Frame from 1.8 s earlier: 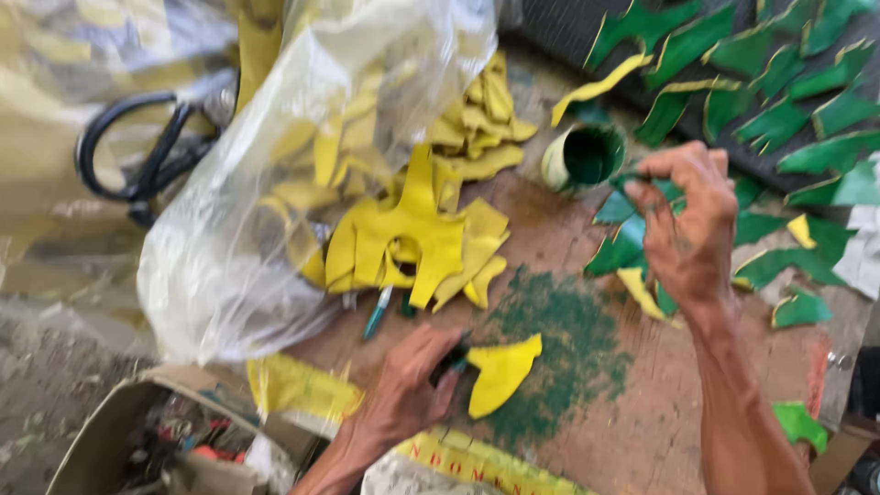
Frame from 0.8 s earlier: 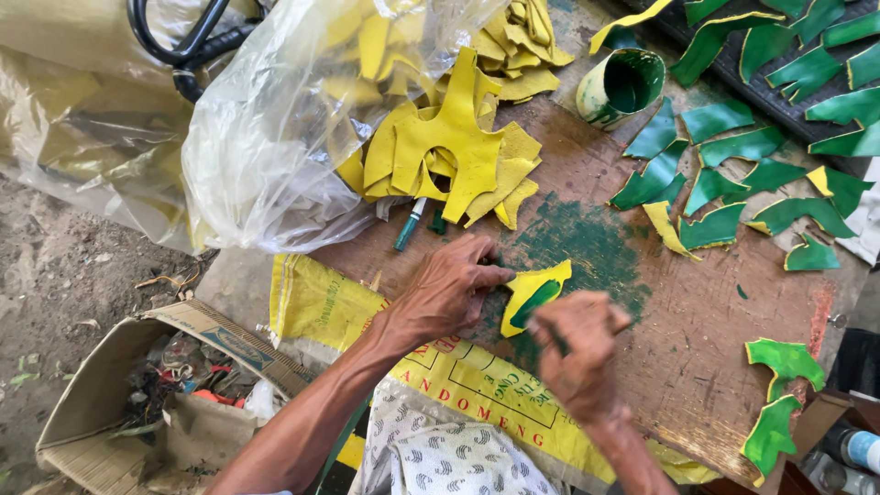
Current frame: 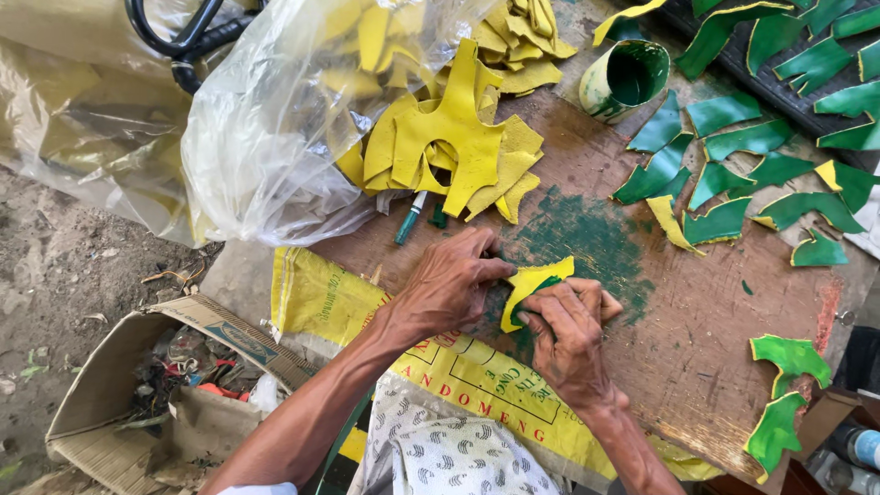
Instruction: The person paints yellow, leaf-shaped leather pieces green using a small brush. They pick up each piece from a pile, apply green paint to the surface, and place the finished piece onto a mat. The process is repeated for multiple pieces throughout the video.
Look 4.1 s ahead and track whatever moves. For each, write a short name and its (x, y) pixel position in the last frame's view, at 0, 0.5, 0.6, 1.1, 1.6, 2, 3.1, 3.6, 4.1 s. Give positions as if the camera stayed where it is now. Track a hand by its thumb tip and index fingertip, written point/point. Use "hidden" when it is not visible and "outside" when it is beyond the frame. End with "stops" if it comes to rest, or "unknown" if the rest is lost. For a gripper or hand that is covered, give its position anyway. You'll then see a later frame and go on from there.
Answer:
small green paint dauber: (523, 311) (523, 310) (546, 278) (514, 322) (575, 303) (545, 294) (529, 277) (520, 283) (593, 258)
left hand: (487, 284)/(509, 273) (486, 284)/(509, 238) (482, 284)/(501, 239) (487, 283)/(504, 242) (489, 285)/(504, 243) (492, 292)/(506, 245) (489, 291)/(503, 243) (493, 293)/(508, 243) (496, 297)/(510, 261)
right hand: (519, 315)/(521, 311) (530, 304)/(531, 302) (542, 293)/(541, 293) (520, 324)/(513, 322) (561, 300)/(565, 296) (547, 288)/(552, 287) (516, 283)/(517, 277) (518, 286)/(523, 279) (575, 253)/(581, 252)

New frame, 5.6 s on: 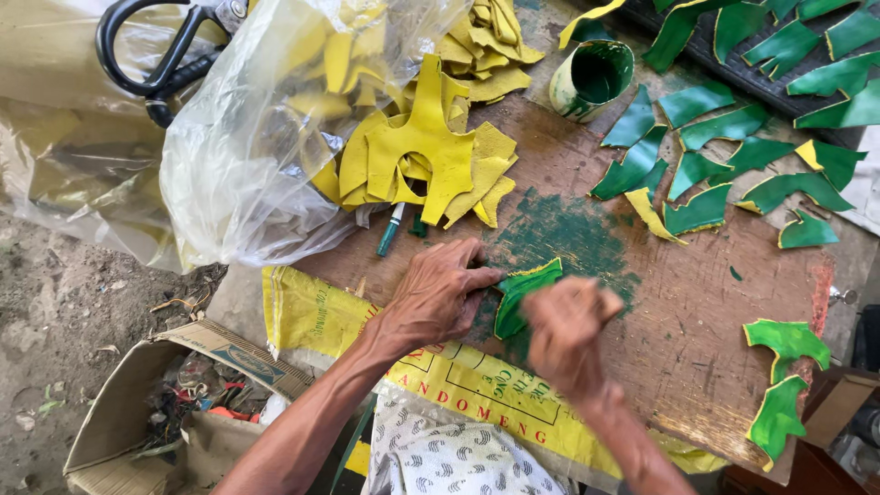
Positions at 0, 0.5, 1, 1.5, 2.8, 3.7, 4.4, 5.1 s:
small green paint dauber: hidden hidden (537, 281) (518, 282) (567, 282) (553, 302) (579, 301) (547, 322)
left hand: (478, 297)/(501, 277) (475, 298)/(498, 279) (476, 297)/(497, 279) (476, 293)/(488, 237) (478, 299)/(504, 279) stops
right hand: (539, 298)/(534, 300) (541, 307)/(530, 307) (536, 280)/(535, 281) (516, 283)/(524, 276) (557, 277)/(559, 275) (551, 297)/(538, 301) (573, 305)/(581, 298) (539, 331)/(545, 318)

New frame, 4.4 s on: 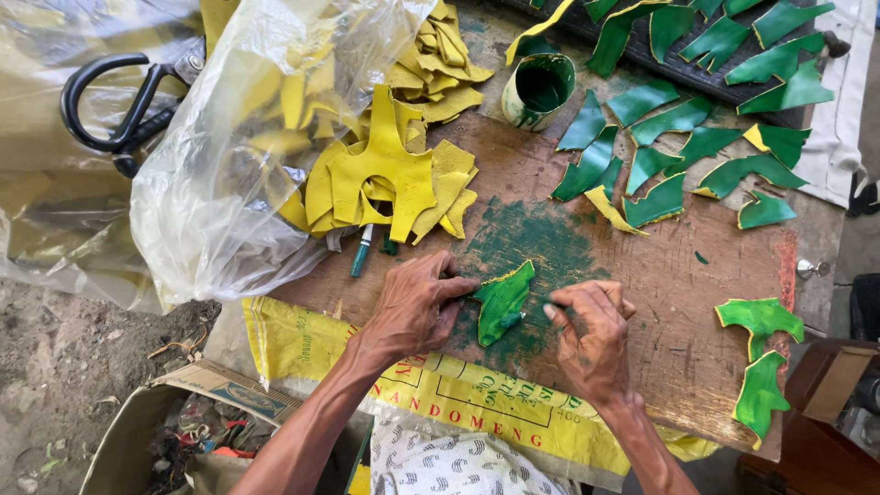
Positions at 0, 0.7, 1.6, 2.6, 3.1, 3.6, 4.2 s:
small leaf-shaped leather piece: (503, 300) (500, 302) (498, 300) (489, 303) (496, 299) (612, 300) (759, 280)
small green paint dauber: (550, 304) (522, 327) (496, 344) (549, 283) (575, 253) (801, 362) (769, 334)
left hand: (455, 307)/(475, 286) (456, 310)/(475, 285) (457, 309)/(473, 285) (455, 308)/(475, 287) (447, 308)/(462, 260) (547, 297)/(572, 270) (707, 258)/(723, 248)
right hand: (545, 308)/(551, 301) (516, 336)/(519, 323) (497, 347)/(501, 338) (503, 289)/(504, 297) (578, 259)/(586, 257) (802, 367)/(817, 367) (765, 333)/(778, 331)

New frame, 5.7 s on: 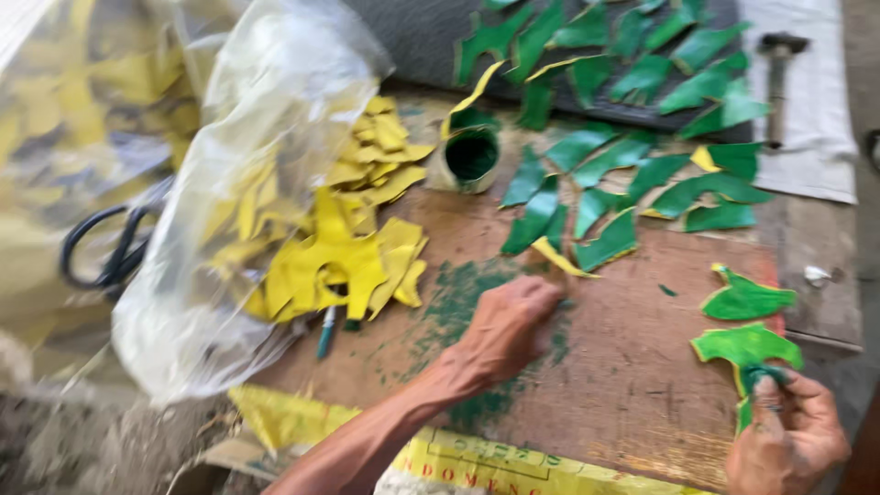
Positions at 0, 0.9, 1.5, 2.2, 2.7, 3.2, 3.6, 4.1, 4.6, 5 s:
three-pronged yellow leather piece: (330, 250) (358, 250) (305, 251) (297, 311) outside (462, 356) (447, 354) (469, 359) (459, 306) (463, 308)
small green paint dauber: (763, 378) (424, 259) (431, 246) (326, 265) (355, 248) (559, 258) (495, 266) (510, 263) (477, 259) (474, 258)
left hand: (551, 313)/(559, 299) (329, 215)/(324, 164) (273, 231)/(278, 200) (274, 375)/(274, 349) (176, 367)/(162, 355) (437, 298)/(438, 292) (526, 385)/(491, 310) (442, 375)/(432, 315) (506, 399)/(476, 327) (503, 444)/(478, 359)
right hand: (759, 386)/(771, 388) (426, 257)/(424, 253) (435, 244)/(434, 239) (326, 268)/(329, 261) (357, 246)/(352, 242) (565, 258)/(565, 250) (502, 262)/(501, 255) (524, 268)/(519, 259) (483, 264)/(483, 256) (473, 265)/(477, 261)

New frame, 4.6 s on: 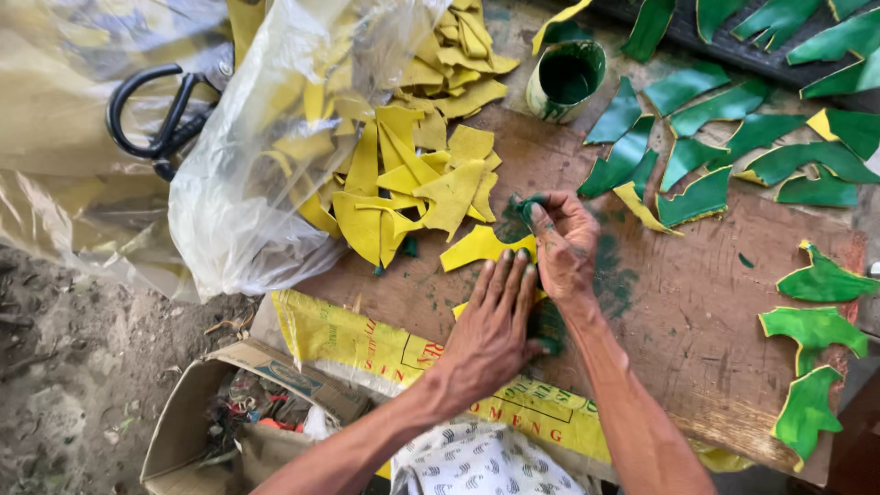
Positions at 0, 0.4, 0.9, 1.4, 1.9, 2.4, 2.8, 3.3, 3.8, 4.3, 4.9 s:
three-pronged yellow leather piece: (506, 253) (508, 256) (516, 276) (508, 272) (519, 259) (525, 253) (535, 264) (531, 259) (528, 259) (516, 267) (516, 267)
small green paint dauber: (531, 208) (530, 206) (540, 213) (534, 214) (553, 227) (557, 222) (560, 226) (561, 229) (558, 232) (556, 237) (554, 230)
left hand: (541, 352)/(523, 277) (531, 393)/(519, 309) (500, 394)/(482, 365) (489, 332)/(482, 288) (525, 354)/(507, 285) (543, 321)/(529, 248) (545, 304)/(521, 229) (541, 356)/(509, 277) (533, 363)/(517, 286) (460, 247)/(455, 184) (376, 192)/(369, 166)
right hand: (537, 213)/(538, 206) (528, 213)/(532, 210) (539, 213)/(544, 206) (537, 212)/(540, 207) (557, 228)/(562, 221) (563, 227)/(569, 221) (564, 228)/(571, 222) (562, 228)/(568, 221) stops

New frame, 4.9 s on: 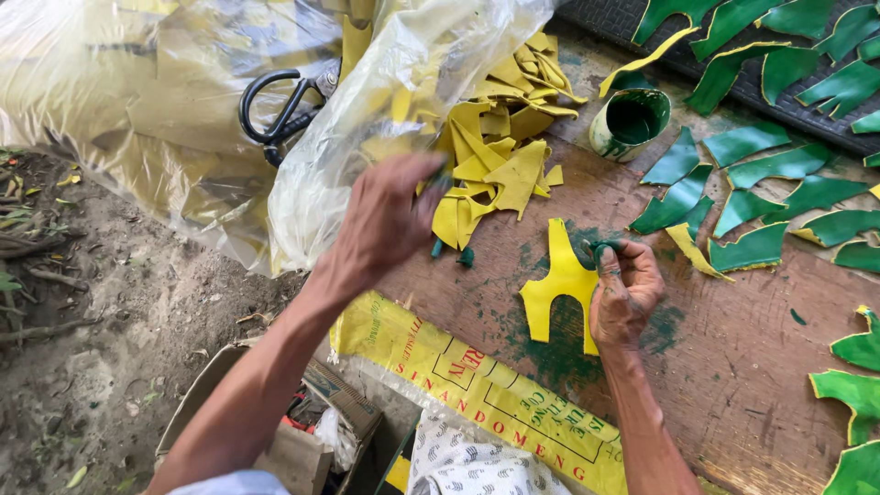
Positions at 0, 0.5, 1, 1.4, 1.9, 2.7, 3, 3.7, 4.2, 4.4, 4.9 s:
three-pronged yellow leather piece: (565, 279) (565, 279) (565, 279) (565, 279) (568, 281) (566, 280) (588, 285) (574, 285) (570, 276) (564, 292) (573, 300)
small green paint dauber: (604, 252) (601, 253) (597, 252) (596, 256) (600, 253) (604, 254) (635, 233) (580, 231) (585, 232) (588, 252) (627, 283)
small whitish wiping wad: hidden (412, 203) hidden hidden hidden (565, 303) hidden hidden hidden (535, 367) (574, 251)
left hand: (444, 191)/(441, 167) (405, 216)/(399, 213) (453, 311)/(475, 290) (458, 303)/(473, 287) (530, 302)/(537, 298) (534, 311)/(554, 299) (576, 309)/(592, 291) (595, 357)/(606, 349) (550, 287)/(565, 274) (524, 350)/(550, 340) (554, 262)/(557, 253)
right hand: (606, 249)/(614, 244) (604, 250)/(612, 244) (598, 254)/(606, 248) (595, 255)/(605, 248) (599, 251)/(609, 247) (619, 254)/(623, 247) (640, 236)/(639, 228) (588, 224)/(584, 218) (589, 236)/(591, 229) (593, 250)/(598, 243) (633, 275)/(638, 273)

